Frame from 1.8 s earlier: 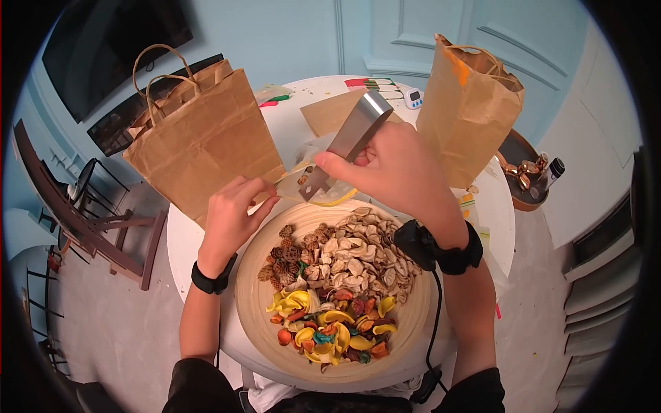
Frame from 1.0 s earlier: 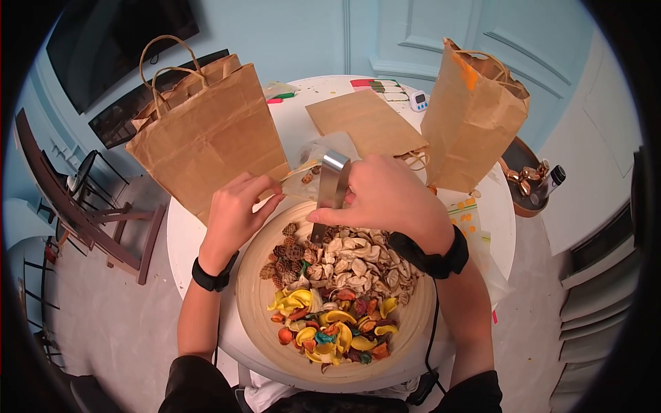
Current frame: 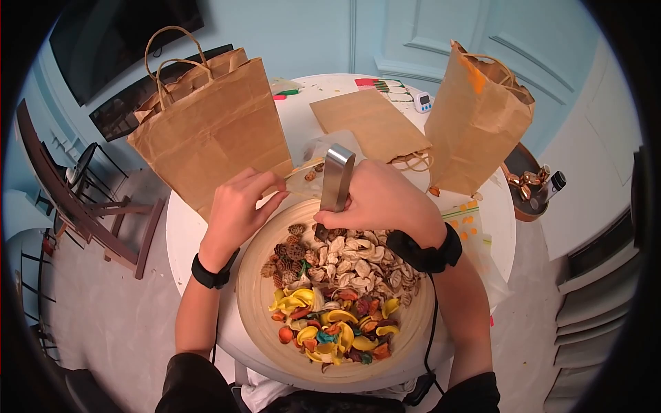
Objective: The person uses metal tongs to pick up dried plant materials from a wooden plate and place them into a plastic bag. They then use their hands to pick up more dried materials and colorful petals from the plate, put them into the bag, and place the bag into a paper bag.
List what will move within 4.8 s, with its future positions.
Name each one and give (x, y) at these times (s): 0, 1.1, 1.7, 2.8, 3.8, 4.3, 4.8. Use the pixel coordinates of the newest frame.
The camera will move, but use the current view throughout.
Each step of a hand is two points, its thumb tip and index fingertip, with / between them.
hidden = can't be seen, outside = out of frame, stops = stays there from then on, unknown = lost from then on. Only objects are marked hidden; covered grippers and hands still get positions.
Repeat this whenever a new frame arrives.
metal tongs: (334, 188) (339, 184) (346, 179) (330, 194) (320, 202) (351, 174) (367, 156)
clear plastic zip bag with yellow seal: (321, 164) hidden (324, 167) (324, 160) (339, 163) (327, 165) (328, 165)
right hand: (324, 216)/(350, 204) (328, 217)/(353, 204) (327, 211)/(347, 201) (316, 231)/(345, 206) (315, 239)/(329, 218) (326, 215)/(342, 204) (332, 194)/(350, 184)

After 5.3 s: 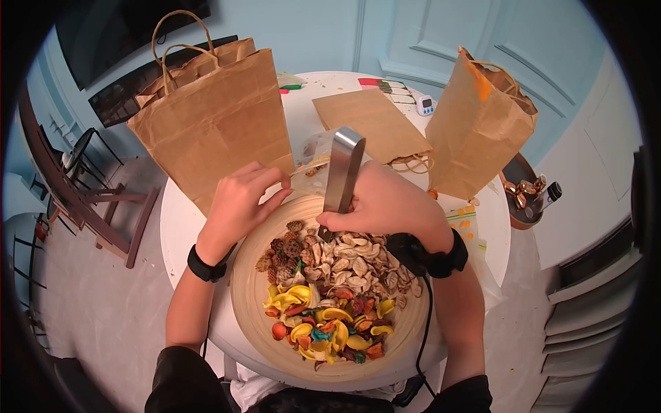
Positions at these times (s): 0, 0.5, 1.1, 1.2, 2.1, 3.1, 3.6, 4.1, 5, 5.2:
metal tongs: (340, 183) (378, 146) (304, 213) (306, 212) (292, 238) (276, 234) (300, 211) (317, 198) (336, 187) (325, 199)
clear plastic zip bag with yellow seal: (322, 162) (328, 162) (333, 163) (333, 163) (327, 170) (312, 173) (304, 168) stops
light brown dried cone: (263, 263) (263, 263) (263, 263) (263, 263) (263, 263) (257, 258) (258, 255) (270, 238) (305, 178) (305, 178)
right hand: (324, 221)/(344, 212) (338, 172)/(362, 167) (290, 249)/(315, 231) (291, 248)/(315, 230) (269, 266)/(301, 255) (254, 265)/(287, 259) (268, 243)/(286, 228) (282, 226)/(306, 224) (303, 214)/(324, 202) (295, 225)/(312, 206)

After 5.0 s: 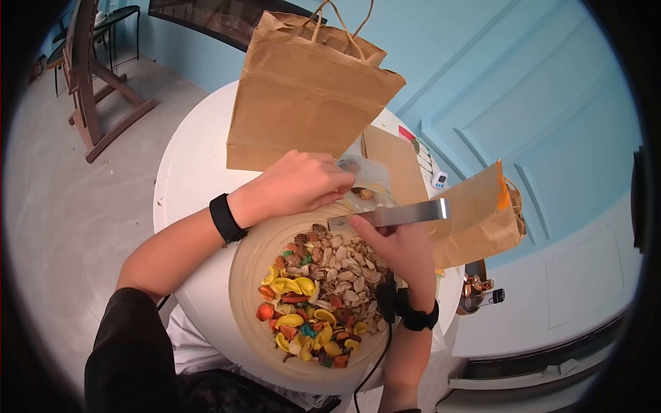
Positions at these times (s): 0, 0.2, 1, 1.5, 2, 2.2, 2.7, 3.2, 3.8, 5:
metal tongs: (388, 216) (370, 219) (426, 208) (376, 218) (372, 218) (370, 217) (377, 215) (400, 214) (373, 214) (420, 203)
right hand: (353, 222)/(367, 220) (336, 227)/(350, 217) (392, 205)/(401, 214) (342, 229)/(361, 231) (339, 232)/(363, 234) (337, 232)/(361, 232) (344, 228)/(359, 225) (366, 225)/(374, 228) (339, 226)/(353, 225) (390, 200)/(400, 206)

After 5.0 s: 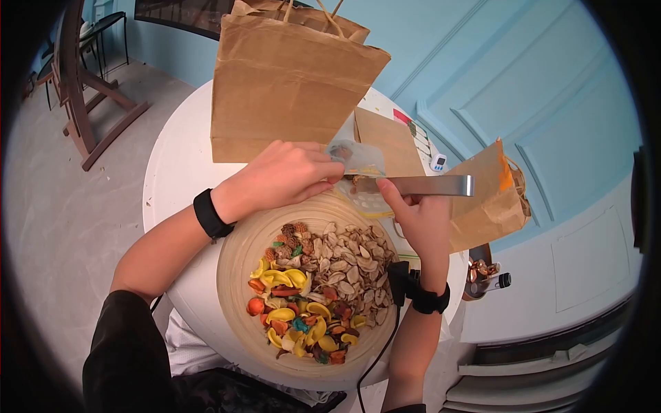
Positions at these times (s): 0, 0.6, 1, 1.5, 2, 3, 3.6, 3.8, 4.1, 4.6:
metal tongs: (413, 186) (363, 203) (360, 203) (357, 201) (359, 200) (378, 197) (424, 190) (394, 200) (369, 202) (371, 203)
right hand: (380, 184)/(392, 190) (323, 220)/(346, 222) (323, 221)/(346, 223) (320, 220)/(342, 224) (321, 221)/(341, 226) (341, 213)/(352, 216) (384, 190)/(394, 196) (351, 210)/(362, 210) (333, 220)/(348, 224) (337, 220)/(360, 227)

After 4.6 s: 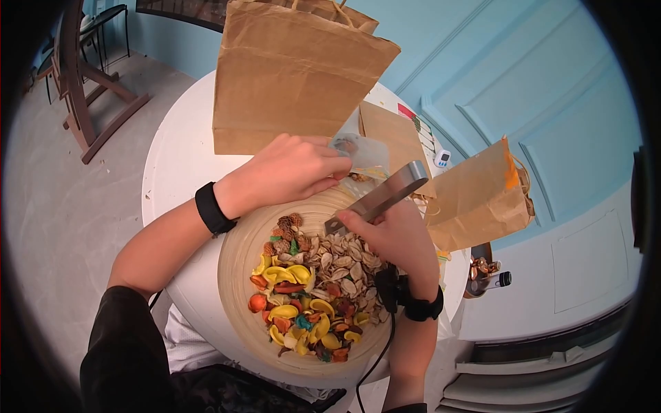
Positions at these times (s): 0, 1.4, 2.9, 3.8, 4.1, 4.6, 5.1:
metal tongs: (377, 198) (385, 192) (394, 196) (379, 202) (391, 200) (417, 190) (352, 211)
right hand: (342, 215)/(365, 223) (354, 205)/(369, 212) (356, 210)/(375, 213) (344, 221)/(362, 219) (355, 216)/(368, 216) (373, 191)/(388, 200) (310, 238)/(336, 231)

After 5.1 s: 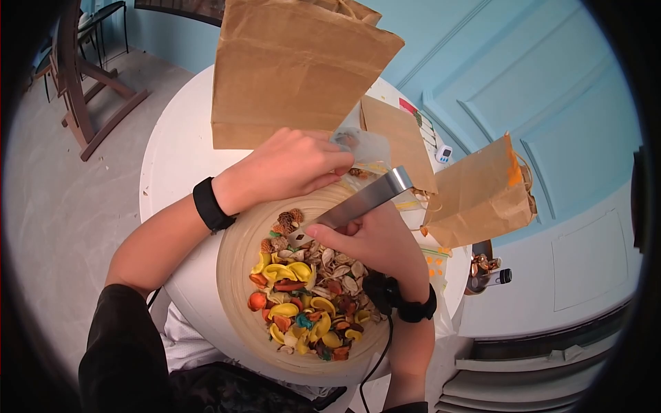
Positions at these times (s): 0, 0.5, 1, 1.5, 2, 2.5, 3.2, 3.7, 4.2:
metal tongs: (353, 206) (359, 204) (414, 195) (440, 181) (370, 201) (343, 196) (360, 193) (424, 187) (442, 183)
green dried plant piece: (293, 243) (293, 243) (332, 225) (362, 181) (355, 172) hidden hidden hidden hidden
right hand: (311, 234)/(337, 227) (316, 227)/(334, 217) (375, 204)/(385, 213) (404, 178)/(416, 189) (322, 219)/(342, 215) (302, 215)/(325, 214) (318, 208)/(334, 210) (382, 191)/(385, 200) (399, 182)/(410, 192)

